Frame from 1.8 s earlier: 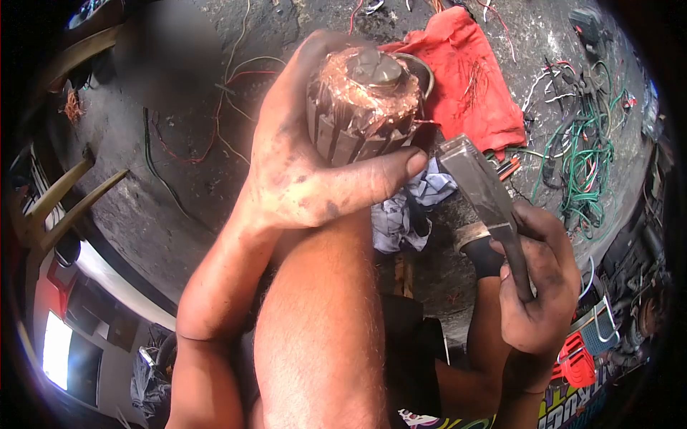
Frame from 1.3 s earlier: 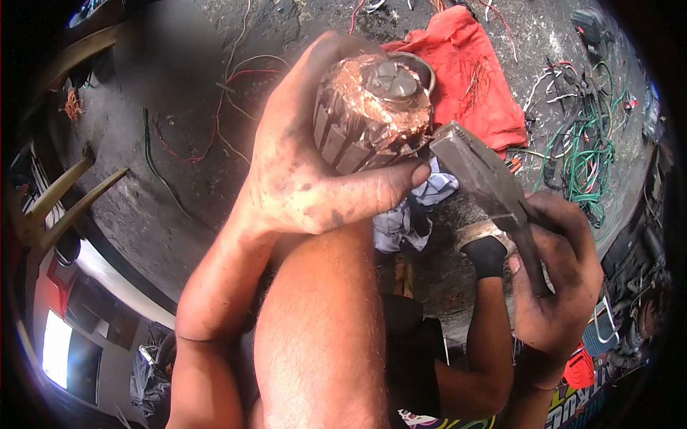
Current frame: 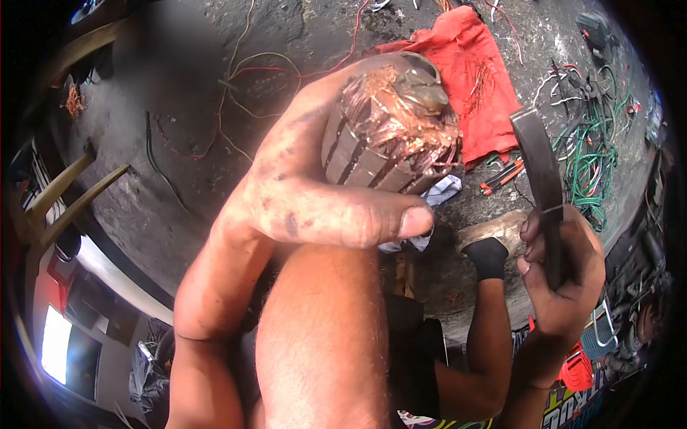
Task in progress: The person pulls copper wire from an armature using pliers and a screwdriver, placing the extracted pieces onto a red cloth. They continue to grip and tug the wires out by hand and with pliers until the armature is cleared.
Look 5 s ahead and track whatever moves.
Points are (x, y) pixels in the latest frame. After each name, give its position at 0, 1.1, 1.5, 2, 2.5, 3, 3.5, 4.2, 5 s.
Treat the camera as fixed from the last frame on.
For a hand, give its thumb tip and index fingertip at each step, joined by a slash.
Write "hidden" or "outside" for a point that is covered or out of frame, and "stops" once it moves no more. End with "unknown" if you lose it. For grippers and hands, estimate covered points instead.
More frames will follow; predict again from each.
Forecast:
copper-wound motor armature: (391, 131) (402, 127) (380, 68) (418, 37) (409, 73) (354, 27) (183, 43) (294, 108) (347, 128)
metal pliers: (543, 177) (559, 194) (534, 146) (522, 108) (514, 133) (423, 33) (526, 167) (505, 159) (487, 173)
left hand: (411, 244)/(440, 103) (409, 192)/(410, 69) (486, 79)/(443, 66) (439, 81)/(447, 38) (451, 80)/(436, 89) outside/(367, 4) (177, 8)/(178, 18) (261, 34)/(308, 69) (274, 17)/(382, 77)
right hand: (533, 265)/(537, 250) (610, 239)/(609, 210) (609, 232)/(599, 197) (595, 193)/(580, 161) (582, 200)/(563, 160) (462, 74)/(456, 53) (539, 227)/(539, 183) (505, 201)/(491, 167) (516, 234)/(505, 190)

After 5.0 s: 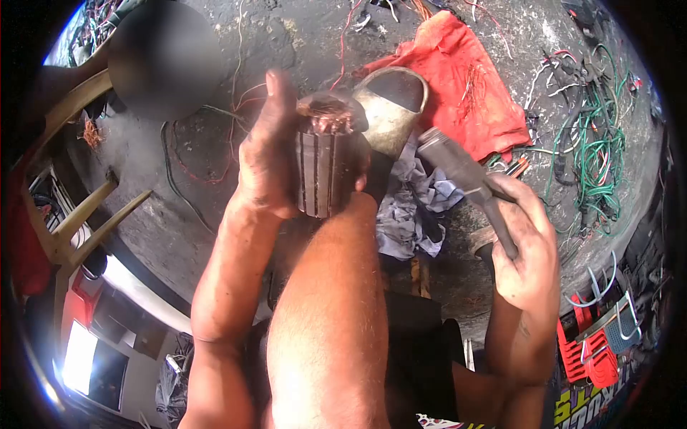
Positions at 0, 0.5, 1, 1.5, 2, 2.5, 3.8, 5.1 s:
copper-wound motor armature: (325, 159) (338, 166) (338, 172) (338, 190) (331, 194) (330, 192) (342, 136) (350, 115)
metal pliers: (470, 180) (470, 175) (471, 176) (479, 200) (472, 199) (468, 192) (475, 165) (453, 148)
left hand: (250, 72)/(352, 108) (236, 80)/(368, 102) (263, 69)/(370, 116) (270, 81)/(374, 128) (275, 96)/(358, 122) (281, 99)/(355, 116) (350, 170)/(336, 100) (334, 136)/(349, 69)
right hand: (506, 237)/(488, 195) (524, 227)/(519, 188) (538, 223)/(528, 183) (545, 247)/(535, 208) (542, 247)/(524, 206) (543, 243)/(523, 199) (532, 221)/(510, 177) (530, 211)/(513, 185)

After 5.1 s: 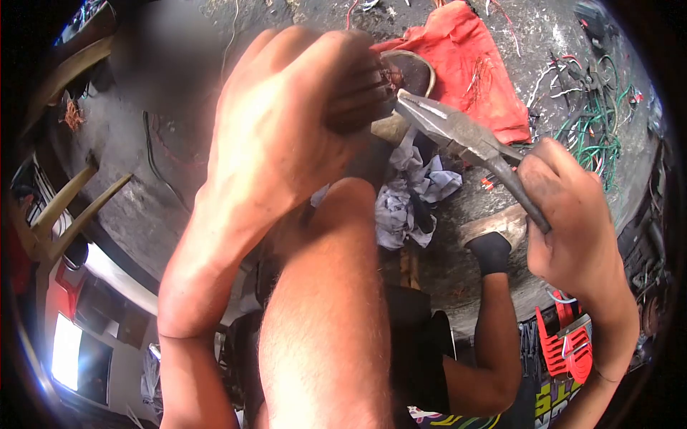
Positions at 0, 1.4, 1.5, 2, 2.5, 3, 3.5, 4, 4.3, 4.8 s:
copper-wound motor armature: (365, 94) (380, 133) (384, 133) (379, 83) (356, 93) (375, 157) (374, 137) (353, 81) (355, 81) (185, 14)
metal pliers: (470, 142) (495, 151) (506, 149) (501, 147) (489, 141) (486, 167) (487, 161) (481, 146) (452, 133) (399, 150)
left hand: (343, 117)/(371, 43) (346, 16)/(418, 82) (372, 24)/(419, 91) (426, 65)/(398, 87) (409, 92)/(380, 83) (253, 41)/(402, 67) (261, 20)/(390, 54) (411, 73)/(378, 70) (417, 86)/(366, 61) outside
right hand: (543, 214)/(530, 186) (560, 216)/(540, 171) (568, 220)/(550, 173) (579, 220)/(561, 169) (562, 193)/(555, 182) (534, 232)/(523, 222) (539, 216)/(525, 191) (542, 202)/(528, 171) (508, 178)/(492, 154) (425, 207)/(421, 176)

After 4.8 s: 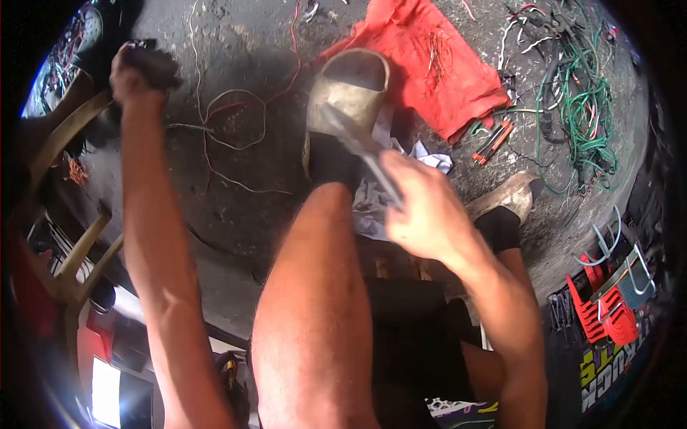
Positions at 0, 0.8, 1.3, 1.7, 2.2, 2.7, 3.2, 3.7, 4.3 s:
copper-wound motor armature: (153, 66) (222, 120) (251, 129) (262, 126) (277, 115) (256, 112) (245, 67) (240, 103) (270, 117)
metal pliers: (361, 146) (460, 112) (479, 134) (452, 177) (380, 204) (387, 207) (378, 210) (469, 108) (424, 164)
left hand: (130, 47)/(145, 41) (186, 81)/(221, 86) (181, 85)/(251, 79) (177, 82)/(270, 74) (168, 88)/(275, 66) (236, 136)/(277, 69) (176, 39)/(234, 32) (177, 74)/(228, 64) (193, 71)/(272, 64)
right hand: (399, 195)/(388, 165) (464, 154)/(460, 138) (478, 189)/(471, 154) (474, 266)/(456, 224) (432, 306)/(392, 267) (425, 304)/(425, 275) (394, 288)/(386, 256) (464, 150)/(464, 134) (453, 263)/(438, 223)

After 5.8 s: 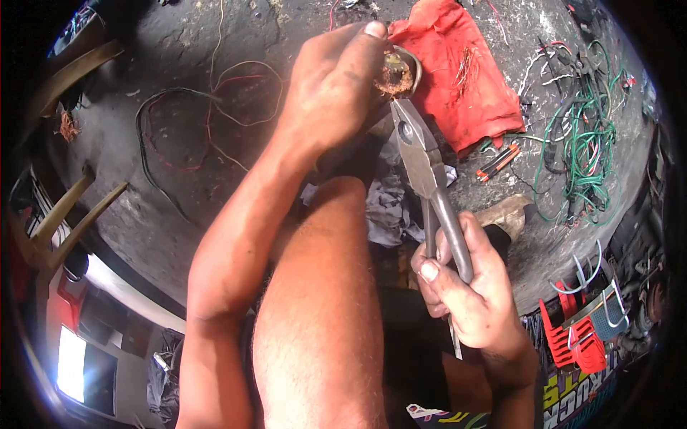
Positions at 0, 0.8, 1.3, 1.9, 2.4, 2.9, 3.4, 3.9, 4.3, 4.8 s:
copper-wound motor armature: (391, 77) (403, 89) (416, 96) (410, 104) (385, 81) (393, 82) (399, 79) (369, 78) (365, 88) (379, 85)
metal pliers: (425, 169) (431, 158) (447, 169) (429, 178) (418, 159) (452, 128) (462, 117) (442, 134) (450, 133) (442, 112)
left hand: (385, 33)/(389, 51) (399, 56)/(403, 65) (414, 59)/(417, 72) (410, 70)/(411, 70) (388, 55)/(386, 44) (390, 43)/(409, 59) (398, 49)/(414, 65) (362, 33)/(382, 46) (364, 33)/(386, 54) (372, 27)/(393, 56)
right hand: (427, 266)/(443, 254) (436, 239)/(445, 234) (451, 255)/(462, 238) (427, 260)/(432, 249) (436, 241)/(430, 201) (499, 187)/(486, 150) (538, 176)/(518, 139) (464, 200)/(449, 193) (478, 196)/(465, 169) (478, 190)/(464, 156)

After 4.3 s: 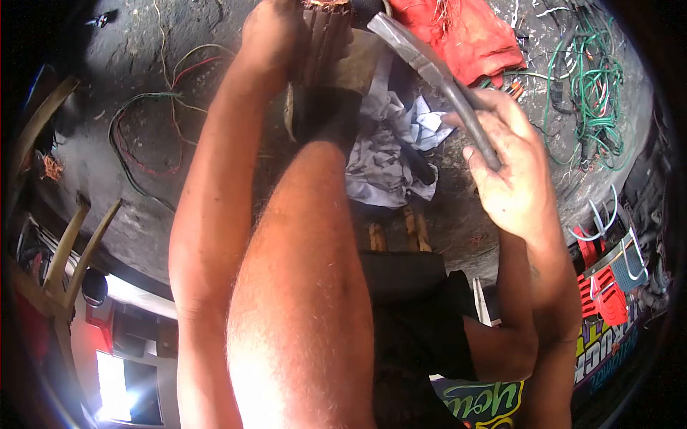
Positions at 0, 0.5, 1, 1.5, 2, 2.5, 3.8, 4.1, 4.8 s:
copper-wound motor armature: (322, 41) (336, 34) (335, 38) (323, 39) (306, 27) (306, 34) (333, 30) (337, 30) (314, 33)
metal pliers: (435, 73) (418, 49) (409, 44) (401, 117) (484, 166) (462, 73) (415, 72) (410, 66) (471, 138)
copper wire strand: hidden hidden hidden (349, 47) (472, 107) (460, 18) hidden hidden hidden
right hand: (482, 146)/(460, 114) (480, 139)/(456, 98) (453, 127)/(441, 114) (429, 190)/(414, 182) (468, 222)/(466, 216) (440, 109)/(442, 97) (451, 154)/(452, 114) (455, 146)/(449, 123) (468, 201)/(464, 195)

